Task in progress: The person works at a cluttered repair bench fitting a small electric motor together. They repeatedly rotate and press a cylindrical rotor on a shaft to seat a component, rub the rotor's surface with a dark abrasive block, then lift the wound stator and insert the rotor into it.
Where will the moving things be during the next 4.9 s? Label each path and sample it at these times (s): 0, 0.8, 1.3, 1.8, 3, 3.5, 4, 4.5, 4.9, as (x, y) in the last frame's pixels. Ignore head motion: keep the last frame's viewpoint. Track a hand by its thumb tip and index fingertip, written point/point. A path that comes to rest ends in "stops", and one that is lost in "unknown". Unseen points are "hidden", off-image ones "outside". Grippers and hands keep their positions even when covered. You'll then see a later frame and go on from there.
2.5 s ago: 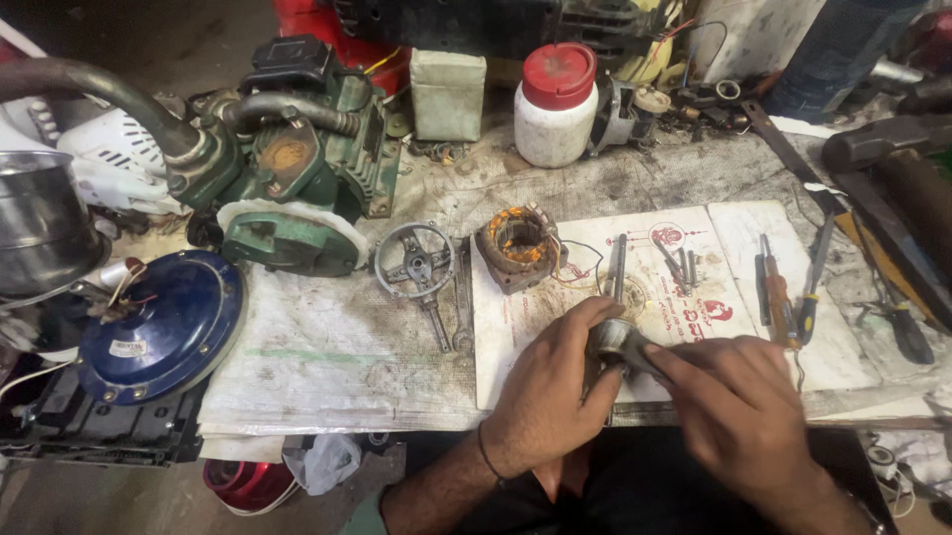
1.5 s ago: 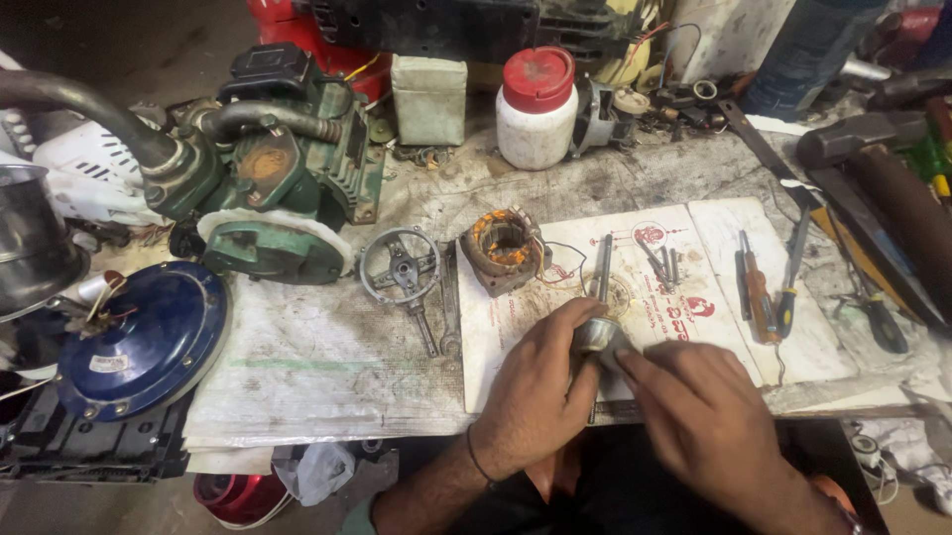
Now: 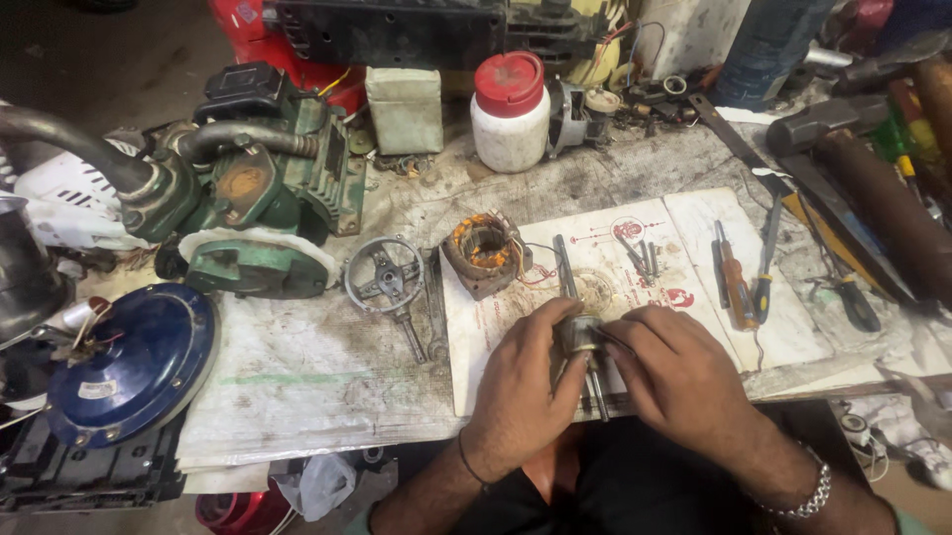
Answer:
metal motor rotor on shaft: (580, 334) (588, 332) (587, 332) (587, 334) (603, 341) stops
dark abrasive piece: (611, 339) (642, 329) (618, 340) (612, 326) (610, 319) (623, 326) (619, 338) (619, 334) (621, 326)
left hand: (582, 360)/(569, 299) (591, 358)/(578, 300) (589, 359)/(574, 299) (589, 359)/(576, 298) (614, 372)/(586, 301) (618, 370)/(593, 306) stops
right hand: (614, 352)/(609, 325) (643, 338)/(642, 302) (612, 379)/(621, 317) (643, 348)/(618, 315) (649, 345)/(618, 314) (656, 350)/(633, 322) (677, 349)/(628, 331) (660, 346)/(624, 334) (663, 347)/(629, 319)

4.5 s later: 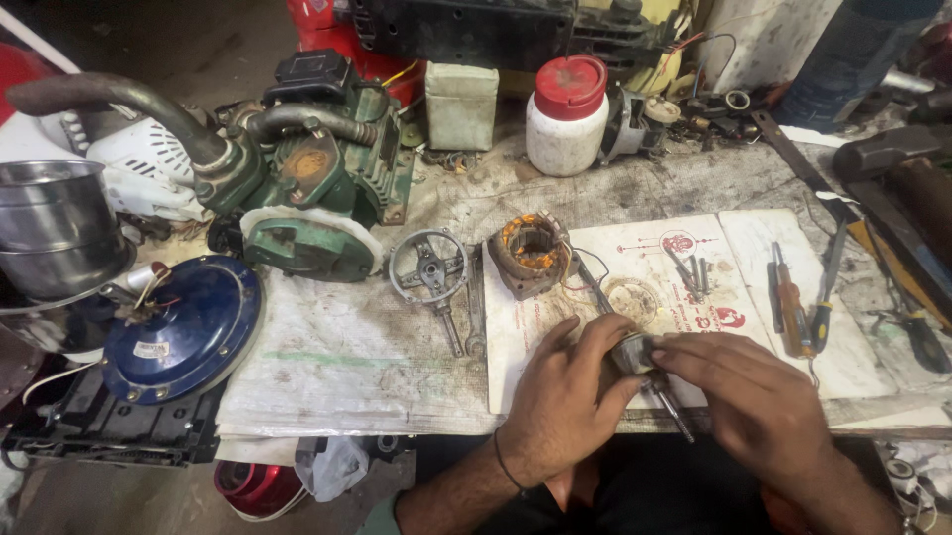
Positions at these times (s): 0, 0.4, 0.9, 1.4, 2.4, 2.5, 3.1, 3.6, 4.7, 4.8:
dark abrasive piece: (652, 349) (654, 342) (659, 353) (658, 362) (665, 354) (664, 356) (662, 367) (658, 370) (665, 349) (663, 364)
right hand: (694, 366)/(658, 349) (697, 367)/(664, 335) (692, 371)/(672, 343) (701, 367)/(666, 353) (708, 371)/(678, 348) (709, 372)/(676, 346) (714, 387)/(674, 358) (714, 394)/(671, 368) (704, 375)/(675, 343) (717, 387)/(677, 357)

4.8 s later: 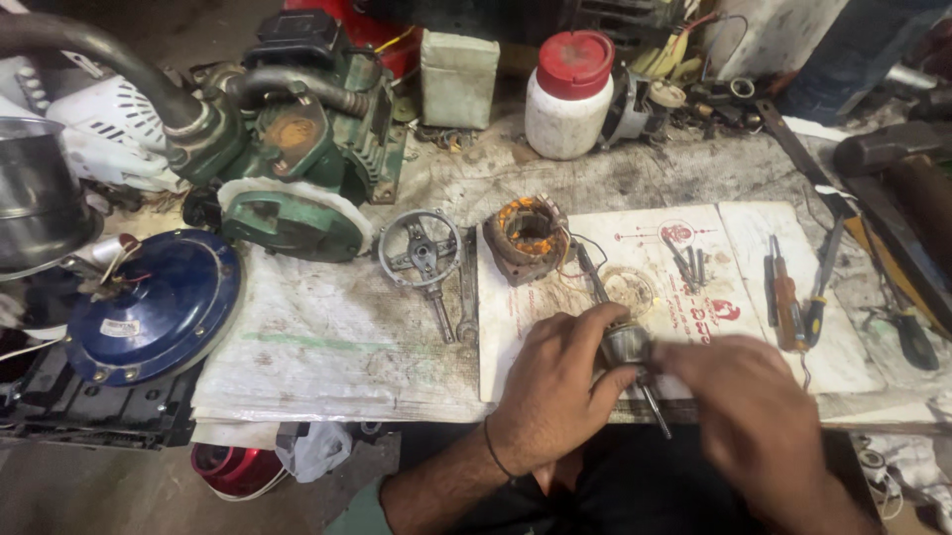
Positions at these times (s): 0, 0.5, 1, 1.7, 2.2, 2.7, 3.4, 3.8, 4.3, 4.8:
dark abrasive piece: (652, 354) (649, 339) (652, 340) (639, 329) (642, 331) (638, 331) (640, 350) (653, 332) stops
left hand: (634, 376)/(621, 309) (637, 373)/(621, 310) (637, 373)/(622, 312) (628, 368)/(619, 309) (627, 369)/(613, 308) (625, 363)/(606, 306) (620, 369)/(615, 297) (627, 364)/(613, 298) (629, 365)/(612, 292) (628, 366)/(617, 310)
right hand: (703, 377)/(667, 347) (691, 361)/(658, 331) (697, 370)/(665, 332) (681, 365)/(651, 327) (689, 368)/(658, 325) (682, 366)/(650, 326) (683, 371)/(653, 335) (693, 366)/(659, 319) (696, 358)/(661, 316) (700, 366)/(668, 324)

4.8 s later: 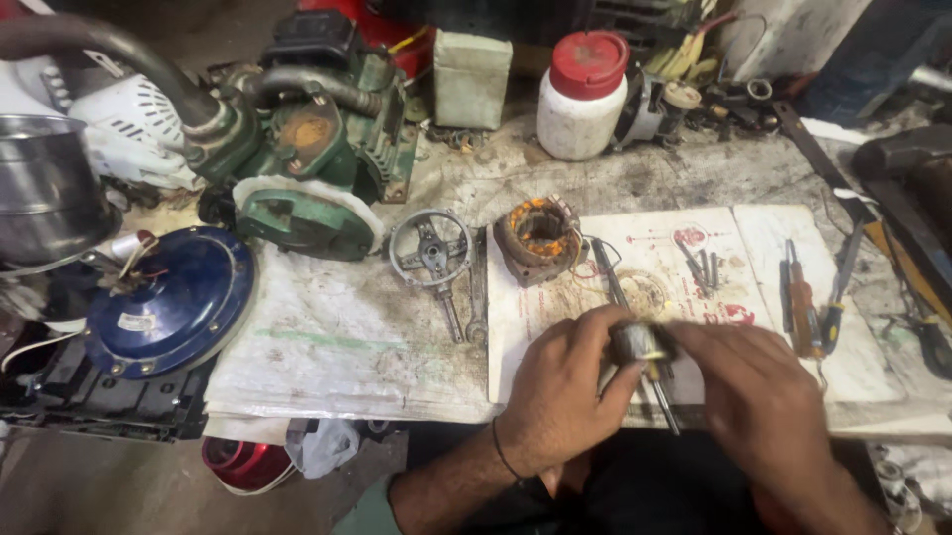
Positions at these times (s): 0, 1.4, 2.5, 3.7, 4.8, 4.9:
right hand: (712, 371)/(679, 328) (701, 369)/(663, 330) (703, 368)/(668, 332) (709, 382)/(668, 352) (711, 377)/(668, 338) (710, 379)/(668, 326)

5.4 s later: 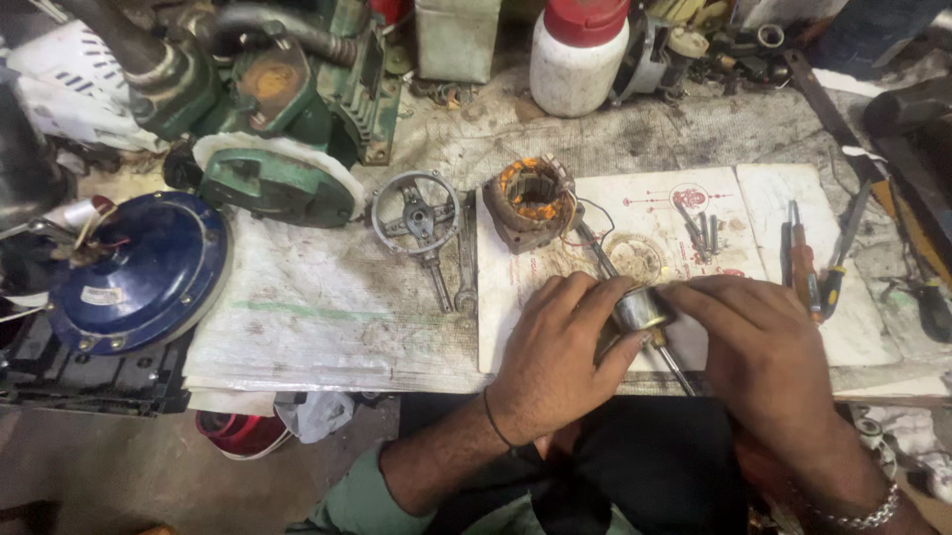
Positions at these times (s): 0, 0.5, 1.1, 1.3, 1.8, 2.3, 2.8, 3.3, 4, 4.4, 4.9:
dark abrasive piece: (660, 300) (659, 307) (661, 296) (653, 310) (651, 318) (656, 316) (653, 314) (656, 311) (660, 300) stops
right hand: (713, 340)/(673, 296) (706, 338)/(671, 303) (707, 336)/(667, 291) (710, 343)/(666, 311) (694, 353)/(663, 328) (697, 346)/(662, 320) (700, 341)/(662, 315) (707, 331)/(669, 307) (713, 334)/(672, 295) stops

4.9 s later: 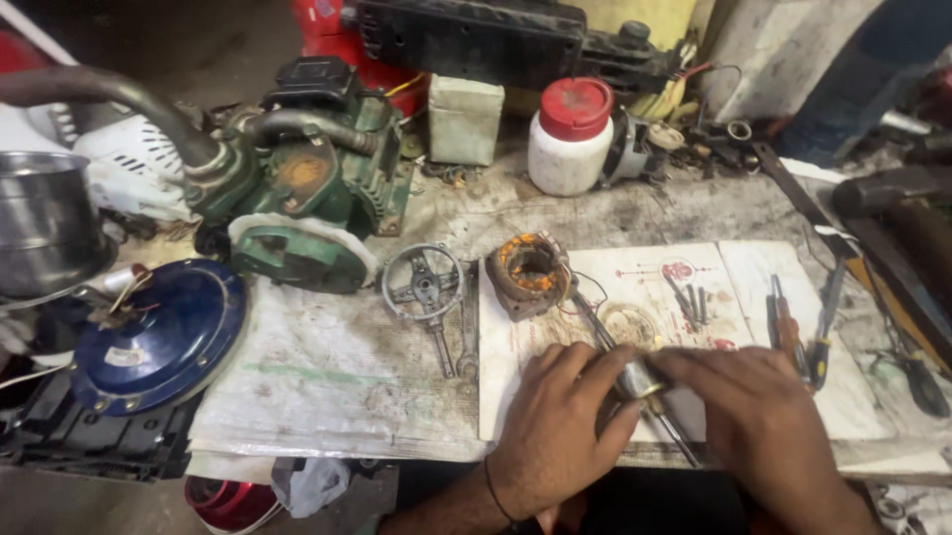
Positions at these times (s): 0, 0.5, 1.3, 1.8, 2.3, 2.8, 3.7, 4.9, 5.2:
right hand: (713, 406)/(668, 362) (689, 397)/(654, 365) (707, 399)/(664, 366) (715, 414)/(663, 371) (744, 399)/(691, 359) (691, 424)/(659, 388) (702, 431)/(664, 389) (709, 422)/(662, 372) (716, 418)/(676, 366)

